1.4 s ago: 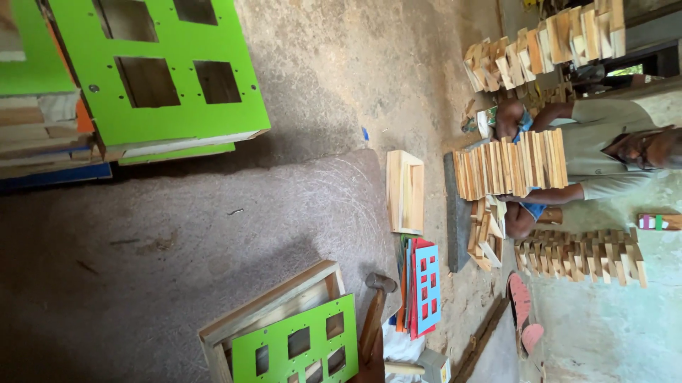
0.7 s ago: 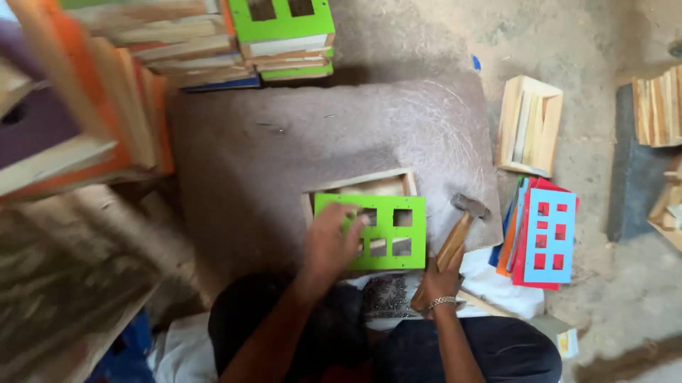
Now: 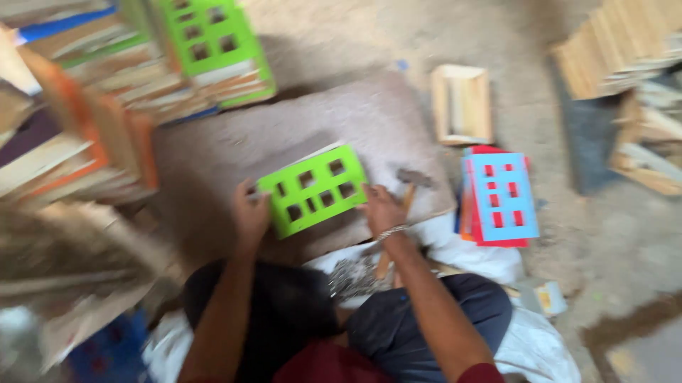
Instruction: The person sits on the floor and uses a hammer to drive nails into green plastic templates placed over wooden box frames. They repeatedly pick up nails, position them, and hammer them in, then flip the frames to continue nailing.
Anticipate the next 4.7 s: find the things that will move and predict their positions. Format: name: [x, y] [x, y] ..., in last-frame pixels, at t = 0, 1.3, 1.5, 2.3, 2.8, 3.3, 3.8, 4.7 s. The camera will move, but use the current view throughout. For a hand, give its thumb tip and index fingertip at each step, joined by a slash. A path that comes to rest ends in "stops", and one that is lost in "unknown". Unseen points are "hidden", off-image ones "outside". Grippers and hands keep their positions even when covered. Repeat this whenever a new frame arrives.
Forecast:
green plastic template: [313, 191] [309, 176] [311, 172] [308, 172] [307, 173] [290, 187] stops
wooden-handled hammer: [405, 206] [405, 206] [405, 206] [405, 206] [405, 206] [393, 201] [391, 204] [362, 200]
left hand: [264, 197]/[252, 186] [258, 185]/[260, 178] [267, 183]/[265, 177] [258, 165]/[255, 159] [256, 173]/[249, 166] [340, 271]/[343, 267] [340, 272]/[337, 268] [318, 252]/[326, 245]
right hand: [361, 207]/[364, 187] [337, 203]/[362, 168] [335, 202]/[358, 170] [339, 200]/[354, 174] [346, 206]/[367, 174] [371, 223]/[385, 214] [365, 230]/[378, 225] [548, 64]/outside

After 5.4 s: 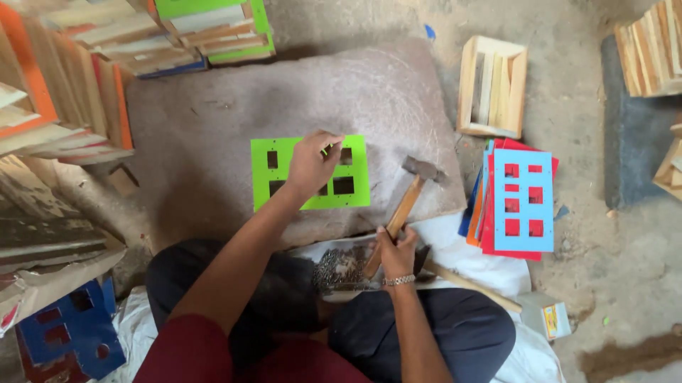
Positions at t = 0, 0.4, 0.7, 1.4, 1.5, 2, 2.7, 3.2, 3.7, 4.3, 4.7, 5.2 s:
green plastic template: [310, 172] [310, 172] [310, 172] [310, 172] [310, 172] [310, 172] [310, 172] [310, 172] [310, 172] [310, 172] [327, 166] [328, 162]
wooden-handled hammer: [403, 211] [412, 205] [406, 199] [383, 179] [379, 166] [371, 165] [383, 153] [368, 166] [390, 166] [392, 182] [409, 204] [403, 212]
left hand: [339, 147]/[341, 141] [341, 138]/[343, 133] [343, 137]/[343, 133] [343, 138]/[333, 123] [342, 137]/[327, 118] [345, 138]/[328, 117] [344, 138]/[327, 113] [342, 138]/[326, 115] [336, 135]/[325, 117] [327, 134]/[319, 119] [273, 124]/[266, 114] [277, 133]/[277, 126]
right hand: [381, 228]/[401, 223] [402, 220]/[397, 217] [390, 219]/[403, 201] [378, 211]/[395, 182] [374, 205]/[389, 177] [370, 205]/[382, 174] [375, 198]/[393, 168] [366, 207]/[379, 174] [375, 203]/[392, 178] [380, 214]/[397, 190] [375, 219]/[382, 207] [282, 208]/[284, 188]

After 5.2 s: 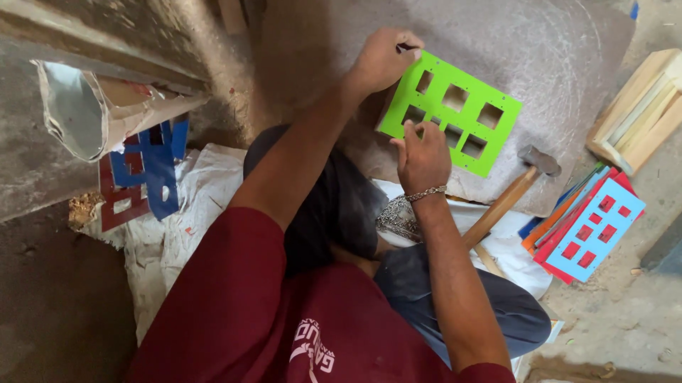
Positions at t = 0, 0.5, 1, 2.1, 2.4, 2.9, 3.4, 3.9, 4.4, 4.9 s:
wooden-handled hammer: [505, 202] [505, 202] [504, 205] [512, 213] [515, 211] [518, 202] [523, 197] [486, 155] [473, 115] [467, 108]
left hand: [415, 53]/[417, 45] [411, 56]/[416, 48] [403, 227]/[404, 221] [400, 240]/[400, 234] [409, 239]/[408, 237] [438, 84]/[441, 81] [436, 69]/[443, 65] [436, 72]/[444, 64] [436, 70]/[431, 33] [436, 68]/[429, 33]
right hand: [391, 141]/[407, 122] [391, 140]/[406, 121] [469, 227]/[513, 224] [477, 223]/[485, 216] [482, 224]/[489, 217] [493, 217]/[493, 209] [505, 208]/[505, 198] [457, 200]/[492, 177] [446, 166]/[473, 135] [446, 165]/[472, 133]

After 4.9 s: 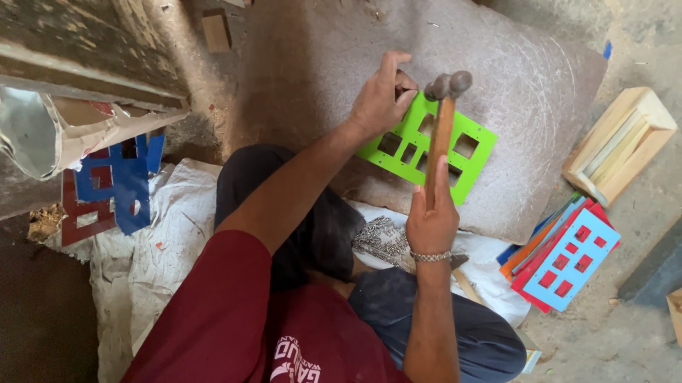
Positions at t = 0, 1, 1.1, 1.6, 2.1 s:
green plastic template: [427, 146] [427, 146] [427, 146] [424, 140] [465, 137]
wooden-handled hammer: [441, 134] [464, 140] [483, 136] [492, 234] [484, 248]
left hand: [414, 92]/[407, 58] [400, 92]/[401, 69] [399, 94]/[401, 72] [429, 177]/[471, 117] [467, 201]/[523, 130]
right hand: [420, 189]/[445, 159] [428, 191]/[458, 164] [431, 189]/[465, 166] [450, 258]/[489, 244] [458, 261]/[487, 250]

